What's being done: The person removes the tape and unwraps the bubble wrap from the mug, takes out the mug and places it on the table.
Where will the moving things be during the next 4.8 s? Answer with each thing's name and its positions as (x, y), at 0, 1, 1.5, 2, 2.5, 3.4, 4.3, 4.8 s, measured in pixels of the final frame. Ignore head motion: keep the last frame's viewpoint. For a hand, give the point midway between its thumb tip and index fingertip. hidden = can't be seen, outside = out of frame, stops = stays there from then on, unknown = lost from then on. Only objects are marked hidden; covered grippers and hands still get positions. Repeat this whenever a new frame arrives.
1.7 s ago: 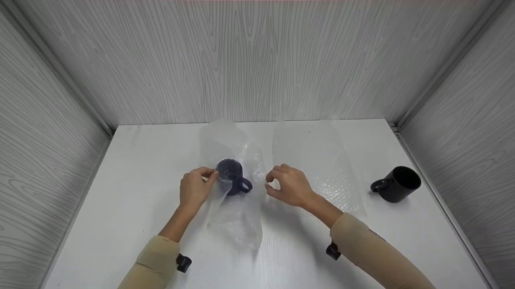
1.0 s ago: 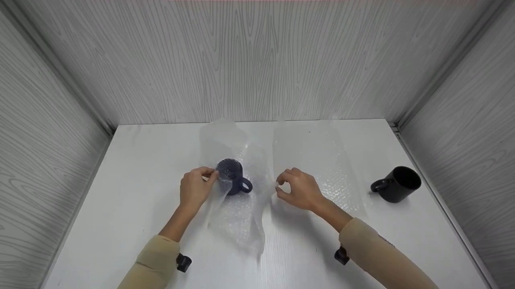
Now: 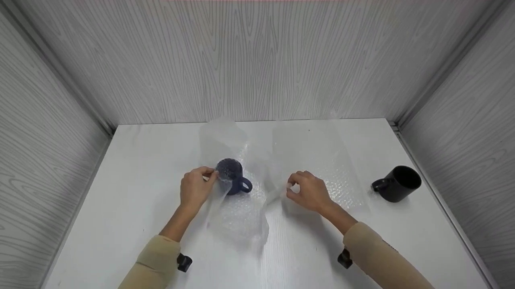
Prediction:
left hand: (214, 168) (214, 168) (214, 168) (214, 168) (214, 168) (214, 168) (221, 180) (225, 189)
right hand: (286, 184) (285, 166) (268, 162) (246, 172) (235, 175) stops

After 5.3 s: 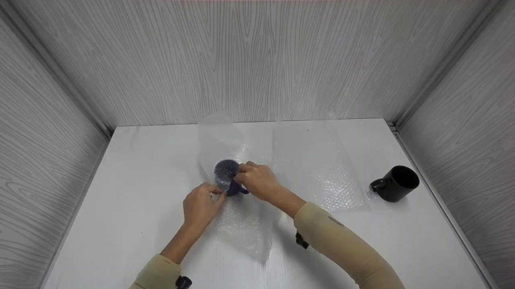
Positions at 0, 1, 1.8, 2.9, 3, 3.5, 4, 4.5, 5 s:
left hand: (220, 190) (201, 188) (187, 190) (178, 198) (178, 198) (177, 199) (180, 188) (201, 191) (208, 196)

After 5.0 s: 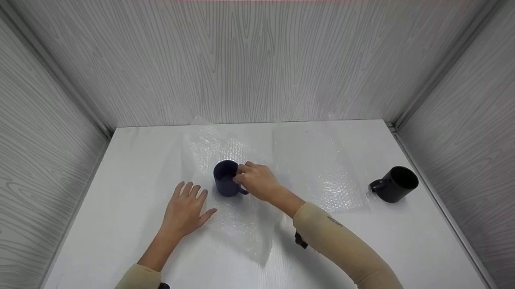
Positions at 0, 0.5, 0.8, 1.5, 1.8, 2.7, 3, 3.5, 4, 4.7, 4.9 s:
left hand: (207, 196) (199, 201) (194, 203) (191, 206) stops
right hand: (235, 177) (235, 177) (236, 177) (235, 177) (236, 176) (222, 174) (220, 173) (220, 172) (220, 172) (225, 173) (230, 171)

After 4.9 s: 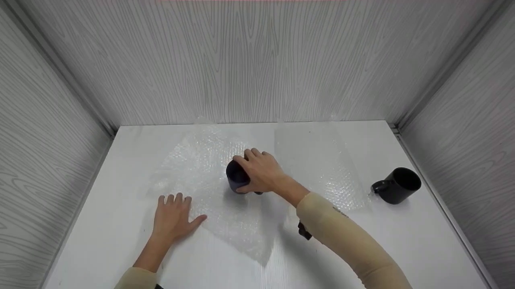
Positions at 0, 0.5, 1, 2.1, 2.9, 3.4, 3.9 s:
dark blue mug: (240, 176) (259, 176) (288, 178) (356, 203) (393, 218) (399, 218) (402, 218)
right hand: (233, 171) (251, 171) (281, 171) (352, 197) (388, 211) (396, 212) (397, 212)

